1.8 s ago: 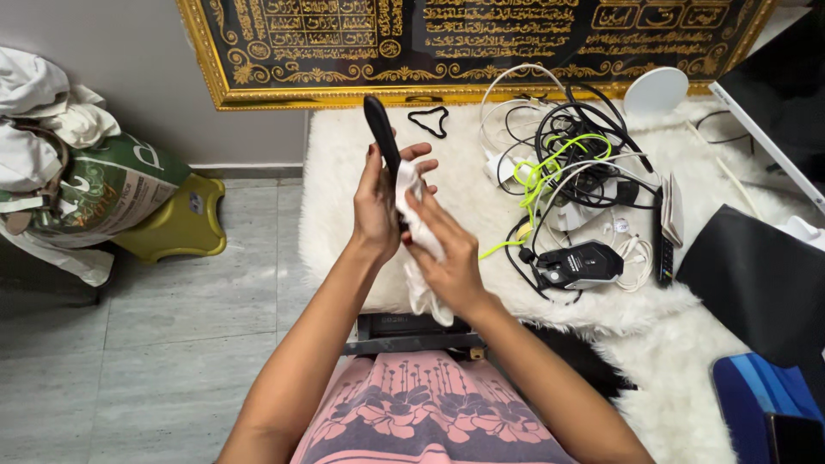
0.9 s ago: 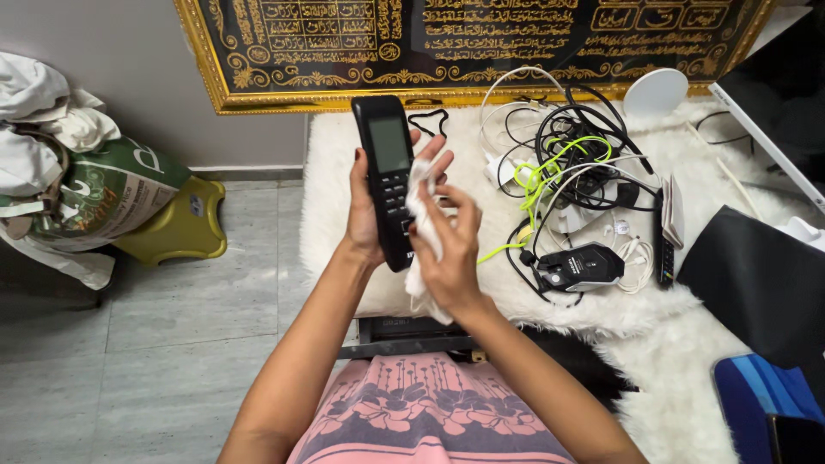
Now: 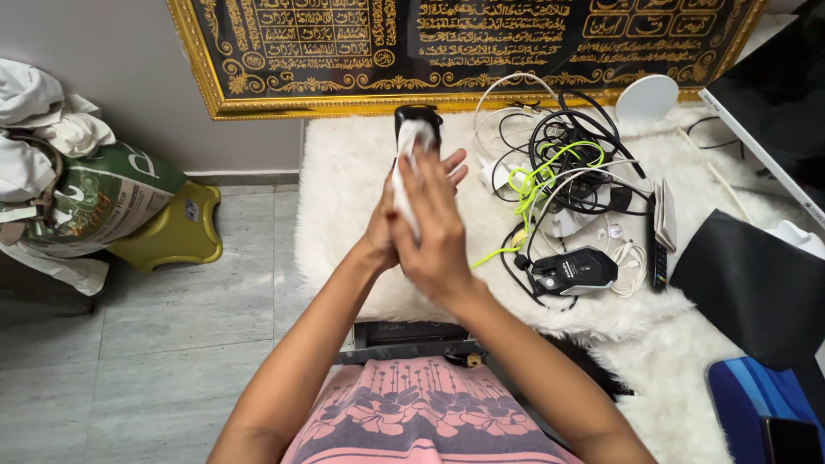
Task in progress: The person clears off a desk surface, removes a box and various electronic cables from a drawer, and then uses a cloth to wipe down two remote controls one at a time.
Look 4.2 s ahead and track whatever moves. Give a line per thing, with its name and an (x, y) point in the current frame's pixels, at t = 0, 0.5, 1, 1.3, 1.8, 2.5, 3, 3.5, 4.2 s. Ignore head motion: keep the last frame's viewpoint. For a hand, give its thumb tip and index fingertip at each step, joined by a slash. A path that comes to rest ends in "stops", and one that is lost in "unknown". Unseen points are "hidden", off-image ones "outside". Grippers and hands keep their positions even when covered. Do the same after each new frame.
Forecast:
black AC remote with display: (418, 119) (408, 188) (389, 168) (394, 174) (400, 160) (392, 165) (391, 173) (369, 157) (403, 170)
white wiping cloth: (406, 174) (422, 146) (406, 234) (431, 230) (440, 233) (428, 297) (430, 295) (420, 265) (431, 273)
left hand: (393, 176)/(435, 148) (395, 170)/(447, 163) (348, 140)/(401, 121) (351, 138)/(410, 118) (359, 141)/(439, 138) (383, 196)/(405, 134) (388, 207)/(402, 142) (332, 148)/(386, 120) (405, 166)/(397, 146)
right hand: (402, 206)/(409, 154) (415, 171)/(422, 126) (416, 264)/(405, 231) (434, 255)/(418, 214) (437, 265)/(419, 218) (423, 275)/(424, 196) (423, 265)/(424, 194) (419, 269)/(409, 207) (415, 239)/(432, 196)

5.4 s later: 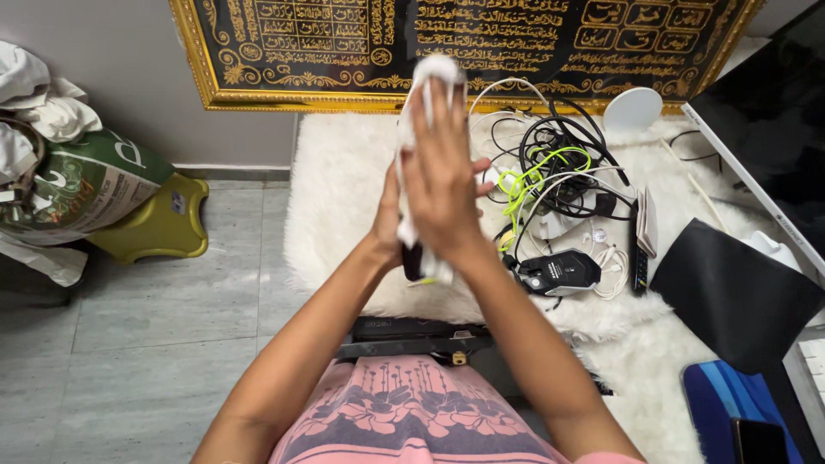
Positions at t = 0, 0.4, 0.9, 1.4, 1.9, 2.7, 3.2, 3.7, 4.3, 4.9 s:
black AC remote with display: (411, 258) (354, 147) (386, 162) (386, 164) (382, 173) (405, 171) (392, 169) (385, 169) (392, 170) (393, 169)
white wiping cloth: (412, 155) (374, 218) (406, 291) (413, 286) (412, 286) (410, 280) (427, 238) (420, 222) (442, 291) (415, 280)
left hand: (389, 152)/(455, 138) (326, 127)/(375, 105) (402, 153)/(395, 119) (396, 158)/(391, 117) (383, 163)/(384, 121) (418, 152)/(393, 148) (391, 145)/(397, 143) (379, 145)/(386, 148) (380, 141)/(389, 147) (386, 142)/(393, 148)
right hand: (407, 159)/(416, 101) (365, 238)/(371, 183) (418, 200)/(394, 203) (439, 203)/(407, 208) (437, 195)/(405, 201) (439, 224)/(445, 208) (405, 258)/(429, 217) (419, 250)/(419, 222) (486, 208)/(436, 203) (447, 227)/(448, 199)

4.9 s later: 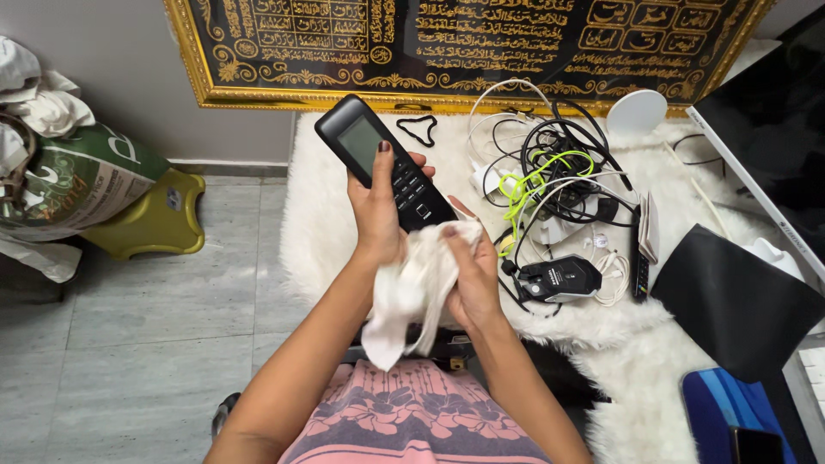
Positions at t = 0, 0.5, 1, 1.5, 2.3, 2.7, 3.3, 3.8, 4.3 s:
black AC remote with display: (392, 173) (400, 173) (422, 182) (425, 186) (406, 153) (365, 200) (336, 210) (373, 225) (373, 225)
white wiping cloth: (412, 286) (425, 292) (442, 294) (427, 288) (419, 270) (399, 323) (421, 332) (562, 339) (642, 324)
black TV remote with colored buttons: (638, 255) (638, 255) (638, 255) (638, 255) (638, 255) (638, 255) (638, 255) (638, 255) (663, 237)
left hand: (386, 145)/(393, 151) (395, 148)/(401, 153) (426, 155)/(432, 162) (396, 149)/(443, 166) (396, 168)/(432, 170) (333, 164)/(374, 168) (318, 178)/(320, 175) (390, 187)/(385, 157) (512, 235)/(530, 235)
right hand: (446, 233)/(448, 203) (440, 241)/(449, 208) (448, 231)/(458, 221) (441, 231)/(451, 195) (413, 185)/(411, 134) (401, 269)/(403, 232) (426, 289)/(426, 267) (578, 280)/(588, 266) (649, 275)/(680, 265)

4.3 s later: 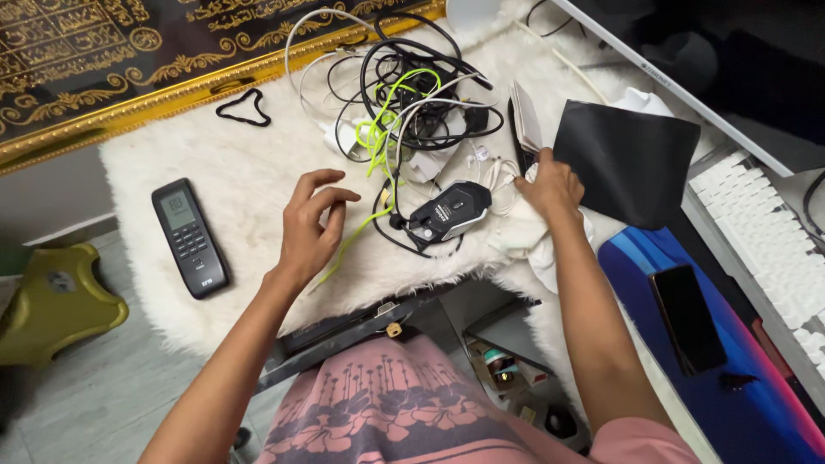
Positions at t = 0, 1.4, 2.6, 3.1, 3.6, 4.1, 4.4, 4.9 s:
white wiping cloth: (526, 232) (313, 255) (204, 350) (209, 349) (289, 253) (235, 337) (216, 361) (205, 358)
black TV remote with colored buttons: (520, 139) (271, 231) (225, 202) (216, 156) (233, 229) (223, 216) (202, 205) (188, 199)
left hand: (335, 205)/(352, 198) (215, 221)/(256, 215) (168, 223)/(197, 196) (159, 215)/(201, 184) (158, 222)/(208, 214) (141, 213)/(185, 200) (119, 213)/(155, 195) (101, 220)/(137, 190)
right hand: (516, 183)/(542, 162) (341, 161)/(336, 162) (204, 294)/(163, 258) (184, 253)/(139, 209) (266, 175)/(260, 147) (213, 253)/(226, 248) (212, 284)/(194, 264) (202, 273)/(173, 261)

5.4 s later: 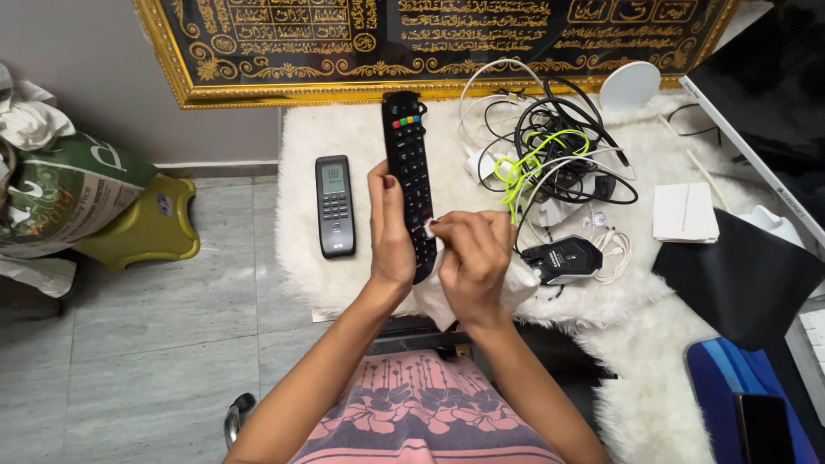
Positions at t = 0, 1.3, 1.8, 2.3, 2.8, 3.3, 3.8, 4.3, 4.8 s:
white wiping cloth: (436, 294) (433, 299) (428, 304) (423, 305) (436, 281) (438, 284) (426, 306) (437, 293) (420, 338)
black TV remote with colored buttons: (411, 184) (416, 170) (413, 171) (407, 172) (411, 177) (419, 179) (413, 176) (406, 186) (383, 178)
left hand: (387, 179)/(406, 163) (397, 182)/(399, 154) (390, 180)/(399, 154) (385, 180)/(398, 157) (387, 180)/(402, 159) (394, 184)/(410, 163) (391, 185)/(407, 165) (381, 181)/(399, 162) (352, 171)/(376, 156)
right hand: (447, 237)/(433, 229) (435, 226)/(468, 214) (432, 229)/(475, 222) (427, 228)/(470, 222) (437, 209)/(480, 208) (438, 208)/(483, 207) (419, 234)/(461, 235) (437, 219)/(477, 219) (415, 270)/(454, 269)

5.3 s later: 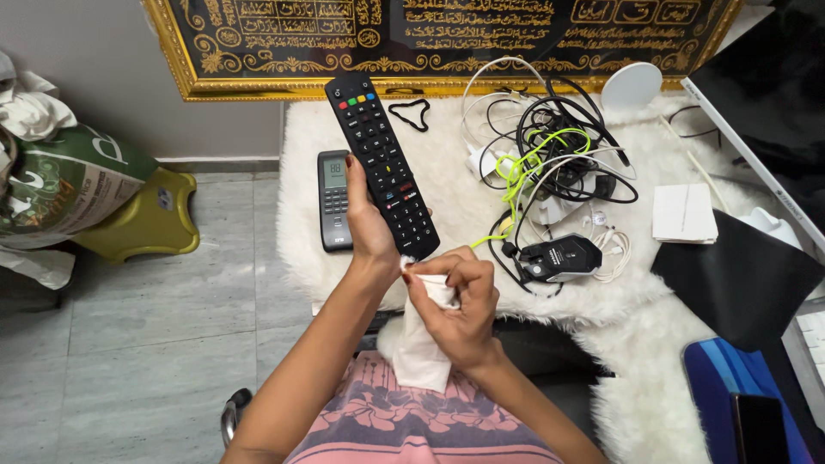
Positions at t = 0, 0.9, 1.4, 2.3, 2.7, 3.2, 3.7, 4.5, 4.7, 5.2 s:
white wiping cloth: (418, 335) (440, 313) (447, 309) (471, 251) (435, 320) (425, 326) (419, 331) (435, 304) (431, 313) (434, 305)
black TV remote with colored buttons: (383, 168) (404, 181) (417, 189) (446, 206) (422, 196) (424, 183) (416, 188) (421, 181) stops
left hand: (348, 157)/(392, 160) (370, 168)/(401, 158) (386, 174)/(417, 164) (418, 190)/(449, 189) (399, 180)/(423, 172) (400, 186)/(417, 172) (396, 194)/(418, 179) (408, 213)/(423, 185) (410, 210)/(423, 183) (415, 213)/(426, 184)
right hand: (416, 272)/(457, 272) (439, 237)/(462, 234) (446, 227)/(450, 220) (489, 151)/(497, 149) (445, 233)/(453, 231) (427, 243)/(432, 236) (427, 253)/(432, 244) (430, 211)/(435, 203) (430, 216)/(435, 207) (434, 201)/(438, 193)

